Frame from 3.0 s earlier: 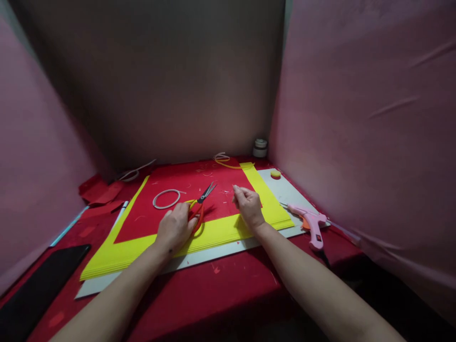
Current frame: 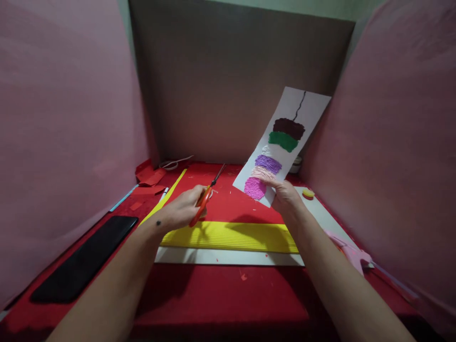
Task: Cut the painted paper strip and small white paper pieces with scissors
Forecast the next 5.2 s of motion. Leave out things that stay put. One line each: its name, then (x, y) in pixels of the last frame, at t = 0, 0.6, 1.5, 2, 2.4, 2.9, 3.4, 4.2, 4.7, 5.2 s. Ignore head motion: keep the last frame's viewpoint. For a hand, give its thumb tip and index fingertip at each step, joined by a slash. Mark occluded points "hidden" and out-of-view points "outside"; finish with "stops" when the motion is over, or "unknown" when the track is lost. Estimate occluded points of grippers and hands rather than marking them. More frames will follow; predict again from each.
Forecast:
orange-handled scissors: (207, 193) (225, 207) (223, 205) (225, 205) (225, 206) (225, 207) (226, 208) (226, 209) (227, 210) (229, 212)
painted paper strip: (276, 152) (273, 163) (273, 164) (275, 163) (273, 163) (274, 165) (272, 166) (271, 166) (270, 172) (267, 174)
left hand: (208, 210)/(209, 201) (224, 222)/(216, 219) (225, 218)/(216, 217) (224, 217)/(216, 218) (225, 217)/(216, 218) (224, 217)/(215, 217) (224, 215)/(218, 217) (223, 216)/(219, 217) (224, 219)/(220, 218) (224, 221)/(222, 218)
right hand: (259, 179)/(261, 171) (258, 183)/(261, 177) (255, 185)/(257, 178) (256, 184)/(258, 177) (256, 185)/(257, 178) (256, 185)/(258, 179) (254, 187)/(255, 180) (251, 190)/(252, 181) (262, 185)/(261, 179) (258, 188)/(258, 180)

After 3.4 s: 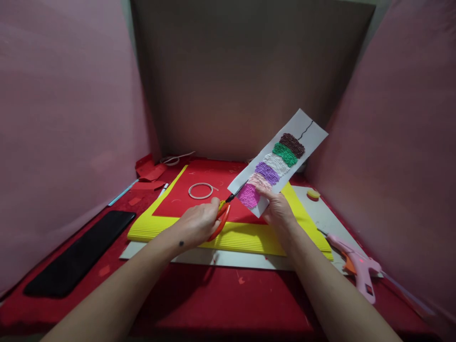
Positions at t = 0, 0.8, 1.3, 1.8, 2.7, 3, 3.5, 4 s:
orange-handled scissors: (224, 207) (225, 208) (226, 210) (228, 211) (227, 213) (228, 214) (203, 202) (207, 217)
painted paper strip: (275, 164) (274, 165) (273, 171) (269, 173) (266, 175) (265, 176) (276, 169) (262, 177)
left hand: (222, 215)/(216, 217) (221, 216)/(217, 216) (223, 219)/(218, 217) (222, 220)/(220, 218) (221, 221)/(221, 216) (224, 221)/(221, 217) (202, 213)/(194, 214) (203, 234)/(201, 231)
right hand: (255, 186)/(256, 178) (252, 189)/(253, 179) (264, 184)/(263, 178) (260, 187)/(260, 179) (255, 189)/(258, 181) (254, 190)/(255, 183) (268, 186)/(267, 176) (270, 201)/(264, 190)

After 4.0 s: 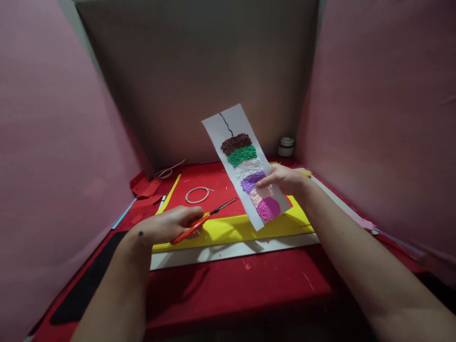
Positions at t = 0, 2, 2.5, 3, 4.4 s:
orange-handled scissors: (204, 218) (216, 221) (210, 216) (201, 190) (160, 191)
painted paper strip: (247, 169) (242, 178) (237, 175) (252, 159) (245, 174)
narrow white paper piece: hidden hidden hidden (234, 190) (165, 209)
left hand: (202, 233)/(201, 231) (207, 233)/(203, 236) (205, 229)/(198, 229) (222, 200)/(210, 196) (170, 202)/(162, 200)
right hand: (259, 189)/(252, 180) (253, 195)/(250, 188) (248, 190)/(246, 184) (251, 178)/(248, 170) (245, 191)/(243, 183)

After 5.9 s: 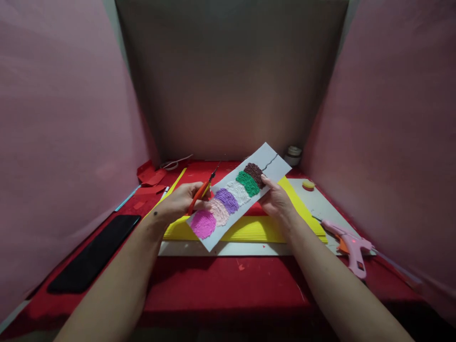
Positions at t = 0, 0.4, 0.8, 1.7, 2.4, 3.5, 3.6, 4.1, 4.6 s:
orange-handled scissors: (206, 185) (209, 185) (221, 194) (204, 208) (205, 207) (210, 212) (211, 212) (212, 208) hidden
painted paper strip: (237, 193) (235, 196) (245, 202) (267, 219) (264, 219) (267, 225) (267, 225) (262, 221) (263, 224)
left hand: (212, 208)/(207, 200) (214, 208)/(210, 199) (229, 219)/(224, 211) (201, 226)/(197, 223) (202, 225)/(197, 222) (210, 221)/(202, 223) stops
right hand: (260, 177)/(259, 172) (263, 177)/(267, 174) (263, 173)/(260, 172) (255, 178)/(248, 178) (254, 179)/(249, 180) (253, 181)/(248, 183) (254, 180)/(249, 183) (258, 195)/(250, 192) (256, 198)/(248, 194)

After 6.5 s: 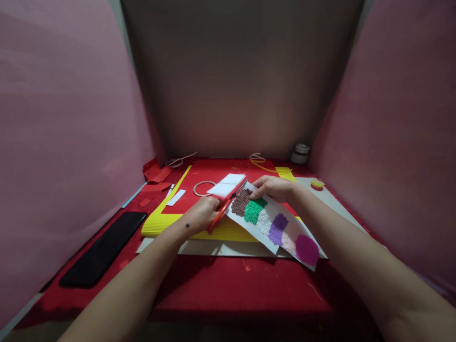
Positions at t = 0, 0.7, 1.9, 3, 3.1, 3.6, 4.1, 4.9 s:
orange-handled scissors: (223, 207) (209, 181) (218, 188) (224, 202) (225, 204) (226, 205) (227, 205) (231, 210)
painted paper strip: (268, 219) (273, 199) (262, 222) (285, 168) (280, 169) (273, 175) (273, 176) (272, 181)
left hand: (225, 219)/(222, 221) (220, 186)/(221, 192) (233, 202)/(229, 200) (220, 223)/(225, 218) (220, 223)/(225, 218) (221, 219)/(224, 218) (226, 216)/(222, 219) (231, 218)/(225, 222)
right hand: (251, 199)/(249, 197) (261, 168)/(254, 168) (258, 258)/(250, 257) (279, 178)/(282, 166) (275, 179)/(277, 167) (269, 185)/(272, 171) (270, 185)/(273, 171) (268, 191)/(272, 177)

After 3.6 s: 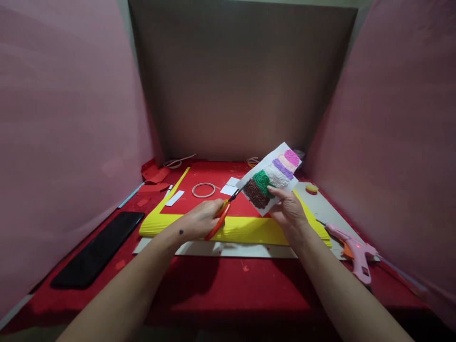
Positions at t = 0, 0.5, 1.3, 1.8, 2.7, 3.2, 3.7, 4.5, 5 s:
orange-handled scissors: (225, 206) (226, 206) (230, 212) (229, 211) (228, 214) (230, 215) (227, 214) (227, 209) (228, 206)
painted paper strip: (271, 178) (272, 179) (270, 184) (270, 185) (268, 190) (267, 189) (266, 190) (263, 193) (266, 189)
left hand: (221, 219)/(223, 218) (226, 217)/(222, 219) (230, 219)/(225, 223) (232, 220)/(221, 222) (229, 220)/(222, 222) (228, 219)/(223, 224) (229, 218)/(221, 219) (230, 209)/(221, 215) (231, 207)/(222, 209)
right hand: (268, 187)/(271, 174) (269, 188)/(271, 174) (267, 193)/(270, 179) (270, 192)/(273, 177) (272, 189)/(273, 179) (270, 189)/(270, 178) (272, 190)/(272, 179) (273, 184)/(274, 172) (276, 183)/(278, 171)

